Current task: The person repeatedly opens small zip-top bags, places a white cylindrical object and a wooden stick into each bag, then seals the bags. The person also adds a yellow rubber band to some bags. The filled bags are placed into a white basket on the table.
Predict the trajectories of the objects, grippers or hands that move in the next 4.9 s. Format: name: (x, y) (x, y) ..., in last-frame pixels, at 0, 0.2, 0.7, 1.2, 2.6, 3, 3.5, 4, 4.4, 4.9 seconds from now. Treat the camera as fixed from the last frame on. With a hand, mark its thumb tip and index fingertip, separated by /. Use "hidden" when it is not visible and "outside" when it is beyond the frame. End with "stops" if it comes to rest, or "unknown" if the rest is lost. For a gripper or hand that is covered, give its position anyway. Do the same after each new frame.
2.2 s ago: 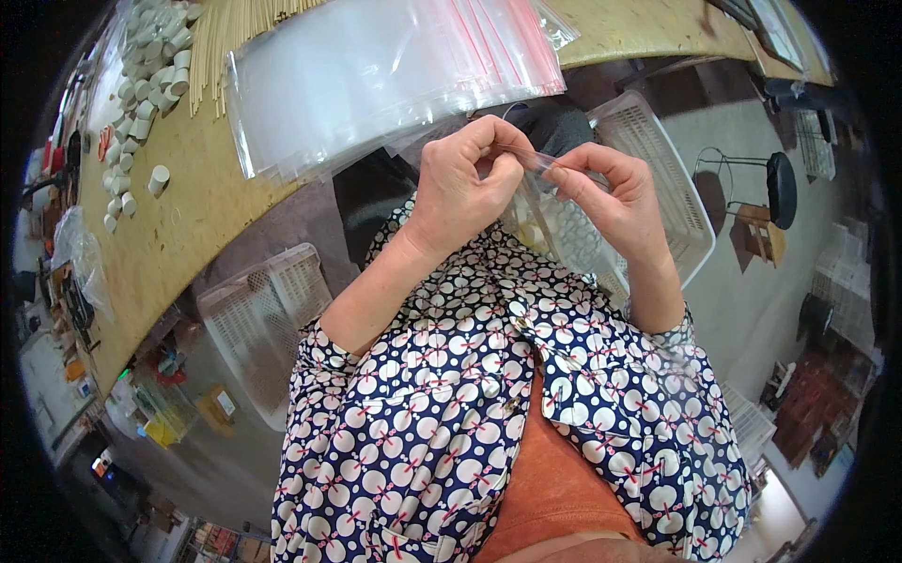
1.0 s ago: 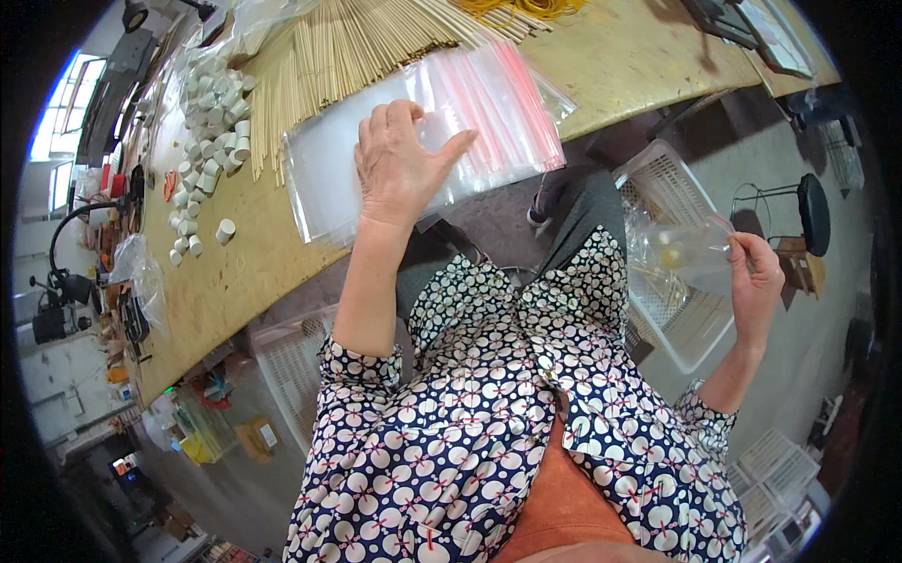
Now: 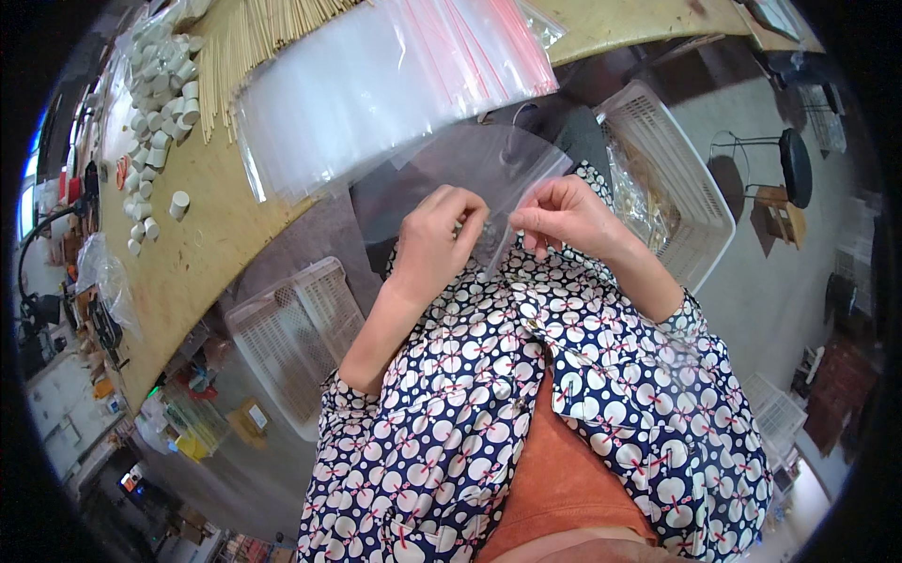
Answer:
clear zip-top bag: (472, 183) (496, 166) (517, 159) (485, 197) (454, 183) (460, 188) (472, 184) (470, 165) (464, 177) (473, 190)
white cylinder: (179, 204) (179, 204) (179, 204) (179, 204) (417, 206) (485, 197) (495, 194) (499, 169) (489, 179) (498, 189)
wooden stick: hidden hidden hidden hidden hidden hidden (221, 95) (290, 160) (482, 171) (488, 182)
left hand: (482, 214)/(479, 207) (498, 200)/(495, 193) (492, 184)/(491, 181) (440, 221)/(430, 218) (437, 195)/(432, 158) (247, 70)/(242, 73) (221, 65)/(223, 72) (192, 170)/(165, 167) (382, 163)/(363, 147) outside
right hand: (511, 207)/(517, 226) (503, 177)/(511, 200) (517, 165)/(521, 195) (513, 181)/(512, 163) (483, 213)/(480, 204) (510, 213)/(511, 205) (519, 213)/(520, 204) (525, 194)/(527, 184) (525, 200)/(522, 189) (525, 217)/(520, 206)

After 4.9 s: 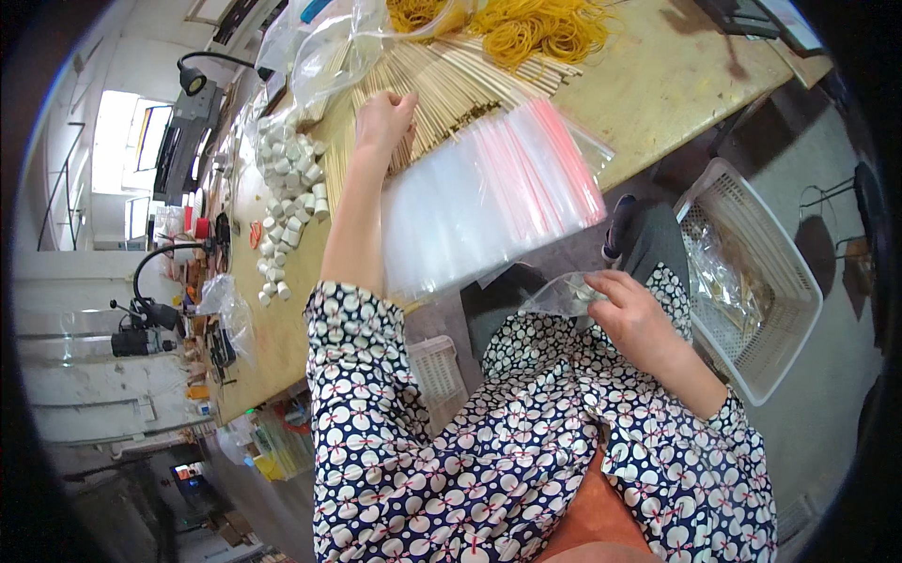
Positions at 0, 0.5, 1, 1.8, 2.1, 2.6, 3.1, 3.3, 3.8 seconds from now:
clear zip-top bag: (561, 296) (569, 288) (570, 274) (569, 290) (546, 283) (562, 293) (565, 291) (566, 293) (573, 295)
white cylinder: (581, 296) (593, 289) (599, 284) hidden hidden hidden hidden hidden hidden
wooden stick: (574, 289) (584, 284) (590, 270) hidden hidden hidden hidden hidden hidden
wooden stick: hidden (400, 108) (409, 138) (501, 277) (541, 283) (554, 300) (546, 305) (554, 305) (565, 301)
left hand: (414, 98)/(401, 113) (402, 88)/(401, 96) (403, 129)/(404, 127) (433, 280)/(430, 272) (514, 295)/(510, 287) (529, 313)/(518, 273) (533, 314)/(524, 281) (536, 317)/(532, 288) (500, 121)/(501, 115)
right hand: (603, 318)/(599, 309) (609, 316)/(608, 305) (613, 301)/(614, 293) (613, 294)/(608, 285) (592, 309)/(589, 298) (607, 301)/(604, 292) (610, 306)/(606, 296) (614, 310)/(610, 299) (610, 312)/(607, 306)

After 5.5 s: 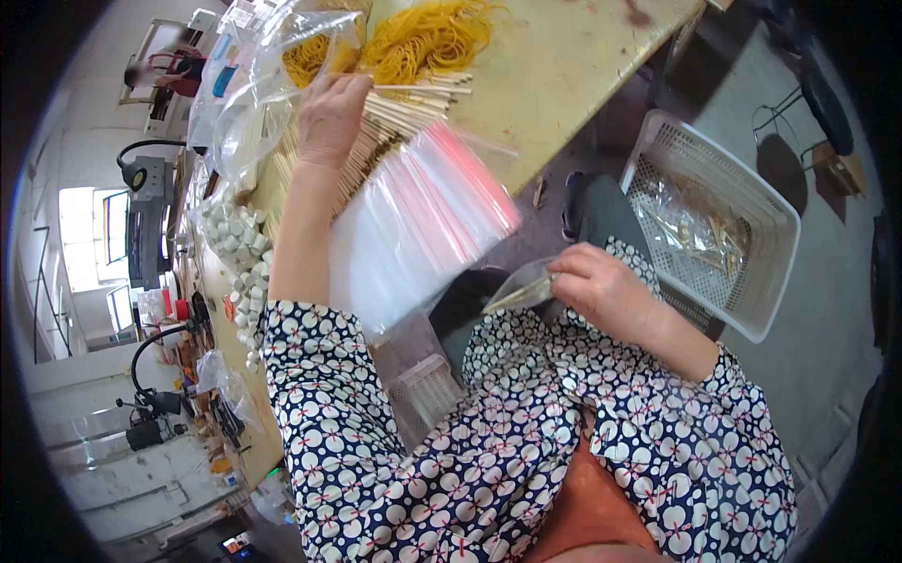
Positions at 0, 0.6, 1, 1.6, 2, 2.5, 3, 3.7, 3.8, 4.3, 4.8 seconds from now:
clear zip-top bag: (523, 289) (524, 265) (524, 276) (535, 279) (536, 277) (536, 280) (537, 280) (523, 273) (514, 278) (488, 292) (480, 309)
wooden stick: (519, 296) (515, 273) (513, 290) (530, 282) (528, 281) (528, 285) (530, 284) (511, 283) (502, 286) (473, 312) (484, 309)
wooden stick: (402, 89) (504, 278) (513, 286) (529, 278) (527, 277) (527, 280) (530, 279) (511, 280) (497, 286) (465, 312) (483, 306)
yellow rubber bands: hidden hidden hidden hidden (381, 70) (397, 86) (401, 92) (467, 233) (491, 268) (496, 301) (490, 303)
left hand: (365, 87)/(365, 82) (453, 303)/(470, 276) (421, 220)/(423, 197) (407, 78)/(393, 78) (370, 68)/(369, 64) (368, 80)/(372, 76) (376, 90)/(377, 82) (440, 232)/(444, 219) (472, 267)/(478, 252) (465, 324)/(454, 293) (459, 322)/(458, 311)
right hand: (566, 296)/(564, 289) (565, 277)/(564, 269) (567, 287)/(566, 280) (575, 291)/(571, 281) (579, 286)/(575, 277) (574, 289)/(571, 281) (573, 289)/(572, 282) (560, 284)/(565, 277) (551, 288)/(554, 279) (528, 305)/(523, 294) (518, 317)/(514, 310)

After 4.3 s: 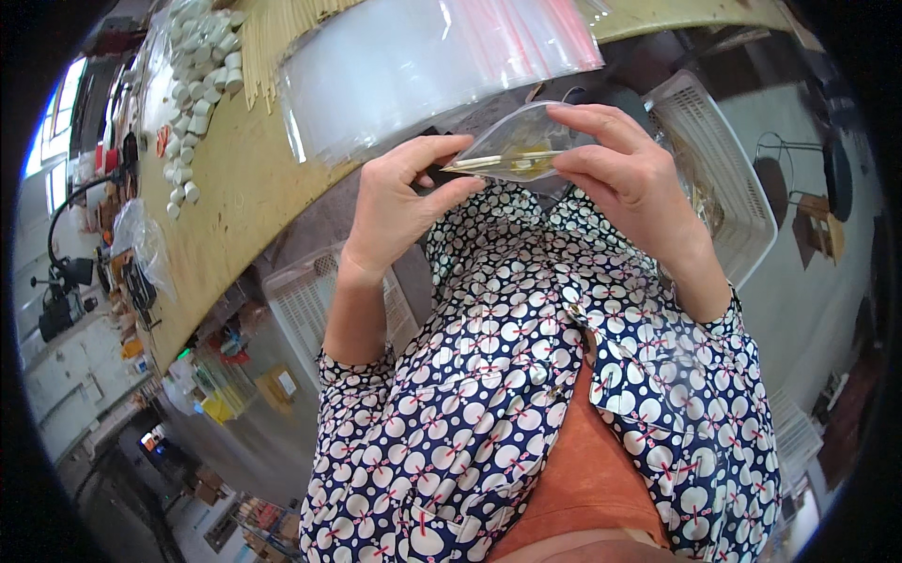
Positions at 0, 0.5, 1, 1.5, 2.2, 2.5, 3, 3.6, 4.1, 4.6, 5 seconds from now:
clear zip-top bag: (516, 146) (493, 167) (506, 170) (549, 145) (504, 164) (507, 165) (500, 173) (495, 166) (492, 161) (495, 161) (498, 172)
wooden stick: (493, 163) (501, 166) (539, 146) (571, 130) (488, 180) (502, 174) (497, 178) (489, 176) (481, 175) (489, 166) (493, 181)
wooden stick: (482, 160) (501, 162) hidden hidden (482, 182) (502, 172) hidden hidden hidden hidden hidden
left hand: (468, 180)/(466, 138) (458, 178)/(460, 164) (459, 200)/(456, 196) (495, 188)/(493, 175) (476, 197)/(472, 173) (465, 186)/(468, 172) (450, 188)/(452, 184) (445, 181)/(437, 184) (437, 175)/(440, 171) (443, 182)/(446, 167) (457, 179)/(459, 176)
right hand: (566, 175)/(567, 159) (542, 188)/(540, 178) (496, 224)/(492, 206) (512, 207)/(511, 193) (551, 175)/(551, 165) (549, 172)/(550, 163) (545, 164)/(546, 155) (540, 163)/(541, 154) (545, 154)/(545, 145) (546, 155)/(545, 143) (544, 168)/(544, 160)

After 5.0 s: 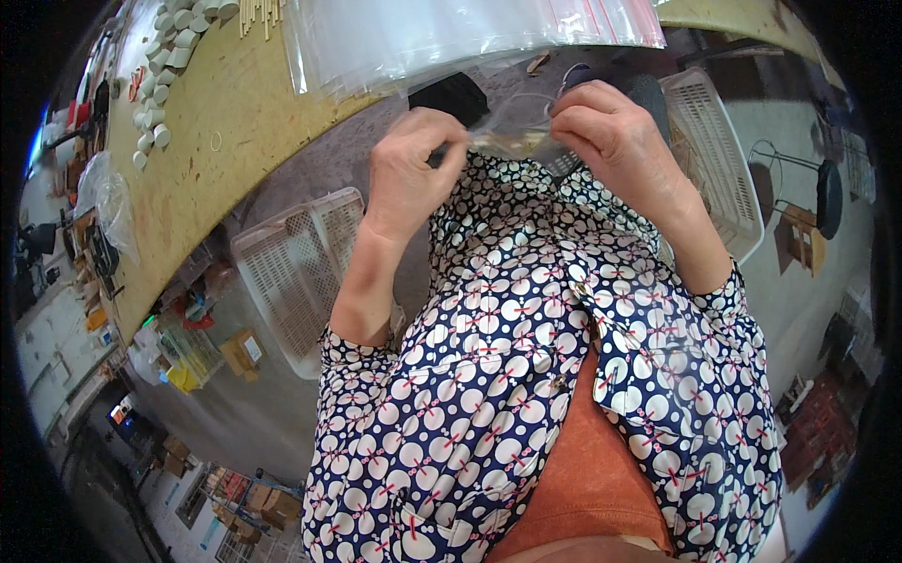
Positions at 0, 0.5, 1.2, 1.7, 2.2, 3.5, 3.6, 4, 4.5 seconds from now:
clear zip-top bag: (507, 134) (513, 127) (511, 128) (555, 149) (536, 145) (599, 119) (606, 122) (588, 141) (586, 150)
wooden stick: (500, 142) (492, 130) (503, 138) hidden hidden (584, 131) (586, 133) hidden hidden
left hand: (458, 137)/(460, 133) (437, 121)/(437, 114) (462, 126)/(462, 90) (544, 127)/(542, 121) (467, 162)/(466, 159) (533, 124)/(536, 100) (528, 109)/(533, 98) (567, 115)/(555, 85) (543, 115)/(551, 95)
right hand: (560, 136)/(561, 128) (582, 113)/(579, 101) (577, 109)/(568, 102) (565, 124)/(569, 114) (601, 114)/(600, 106) (681, 94)/(666, 86) (683, 96)/(671, 91) (609, 153)/(607, 92) (585, 127)/(580, 123)

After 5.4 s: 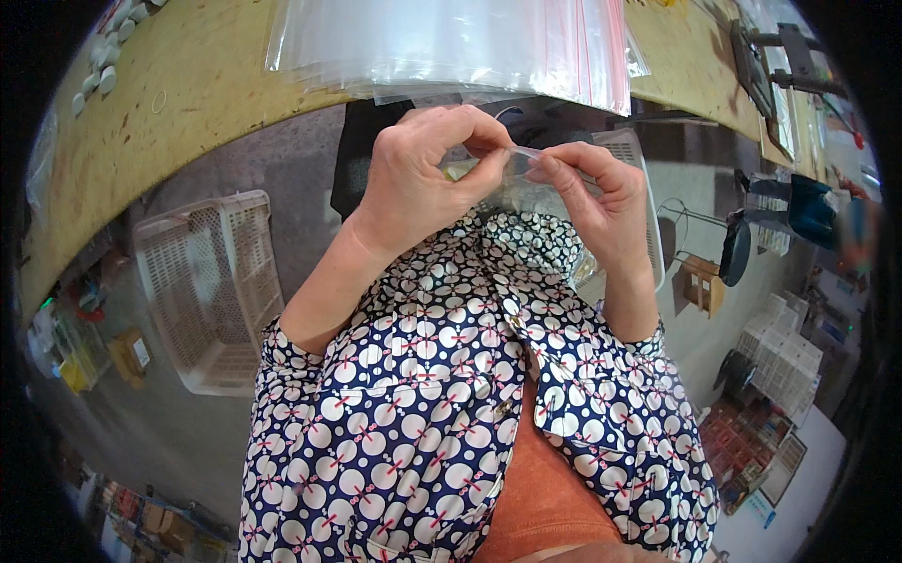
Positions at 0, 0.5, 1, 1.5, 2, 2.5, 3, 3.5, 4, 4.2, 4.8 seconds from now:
clear zip-top bag: (517, 180) (510, 180) (621, 205) (604, 229) (604, 229) (604, 229) (604, 229) hidden hidden hidden hidden
clear zip-top bag: hidden hidden hidden (409, 13) (473, 36) (472, 178) (520, 172) (523, 173) (446, 165) (462, 161) (449, 142)
white cylinder: (107, 80) (107, 80) (107, 80) (107, 80) (107, 80) (107, 80) (107, 80) (107, 80) (107, 80) (109, 82) (245, 33)
left hand: (490, 150)/(496, 143) (482, 134)/(499, 130) (509, 84)/(504, 83) outside (432, 35)/(437, 32) (464, 174)/(473, 161) (477, 149)/(480, 143) (482, 192)/(476, 188) (284, 74)/(280, 48) (126, 47)/(98, 46) (249, 37)/(230, 14)
right hand: (542, 164)/(537, 159) (552, 162)/(547, 162) (691, 203)/(687, 191) (548, 233)/(544, 226) (539, 188)/(518, 170) (483, 204)/(474, 222) (493, 189)/(492, 219) (553, 171)/(555, 158) (519, 175)/(506, 160) (529, 178)/(518, 163) (500, 178)/(507, 169)

